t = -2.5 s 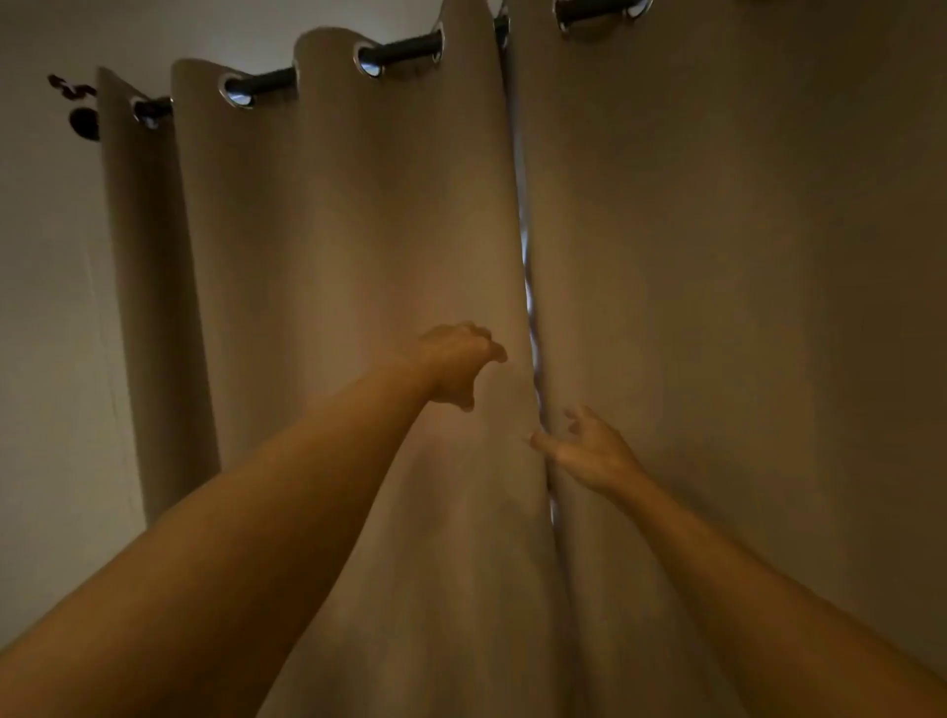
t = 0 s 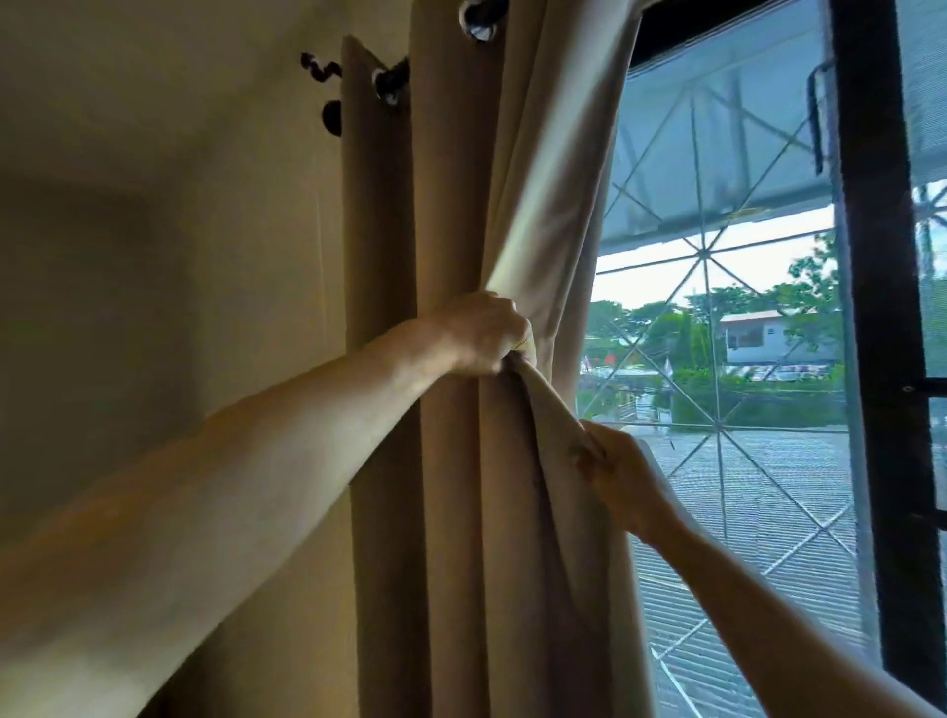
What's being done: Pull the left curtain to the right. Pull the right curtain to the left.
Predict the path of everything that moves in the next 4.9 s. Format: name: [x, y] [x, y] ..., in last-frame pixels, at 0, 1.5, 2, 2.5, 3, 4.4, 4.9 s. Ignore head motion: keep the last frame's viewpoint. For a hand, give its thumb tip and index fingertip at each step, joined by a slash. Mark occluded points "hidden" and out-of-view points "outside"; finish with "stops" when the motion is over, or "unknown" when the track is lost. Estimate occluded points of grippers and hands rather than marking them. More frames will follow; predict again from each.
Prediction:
beige grommet curtain panel: [488, 370] [356, 324] [346, 340] [357, 357] [383, 346] hidden hidden
left hand: [506, 365]/[505, 355] [312, 353]/[345, 364] [305, 362]/[315, 368] [322, 401]/[355, 397] [493, 394]/[493, 401] outside outside
right hand: [583, 459]/[568, 461] [384, 422]/[376, 424] [364, 429]/[350, 435] [357, 453]/[379, 430] [588, 446]/[603, 429] outside outside

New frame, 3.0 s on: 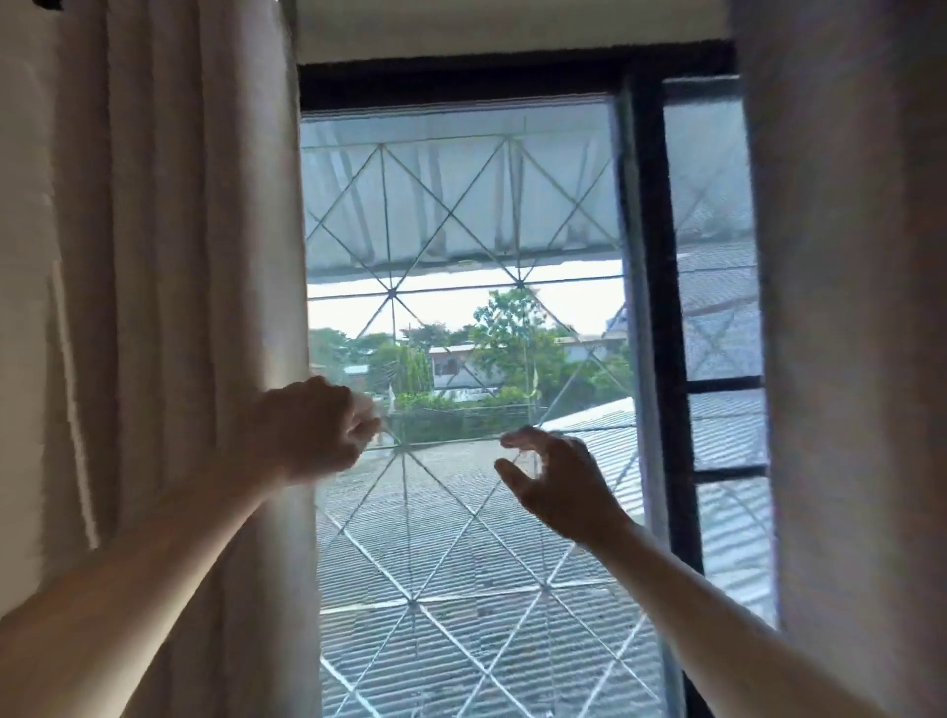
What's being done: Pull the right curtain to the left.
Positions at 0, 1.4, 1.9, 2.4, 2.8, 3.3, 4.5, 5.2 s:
beige grommet curtain panel: [858, 355] outside outside outside outside outside outside outside
left hand: [377, 418]/[367, 428] [924, 294]/[818, 228] [940, 295]/[887, 208] outside outside outside outside outside
right hand: [498, 464]/[501, 444] [831, 439]/[935, 378] outside outside outside outside outside outside

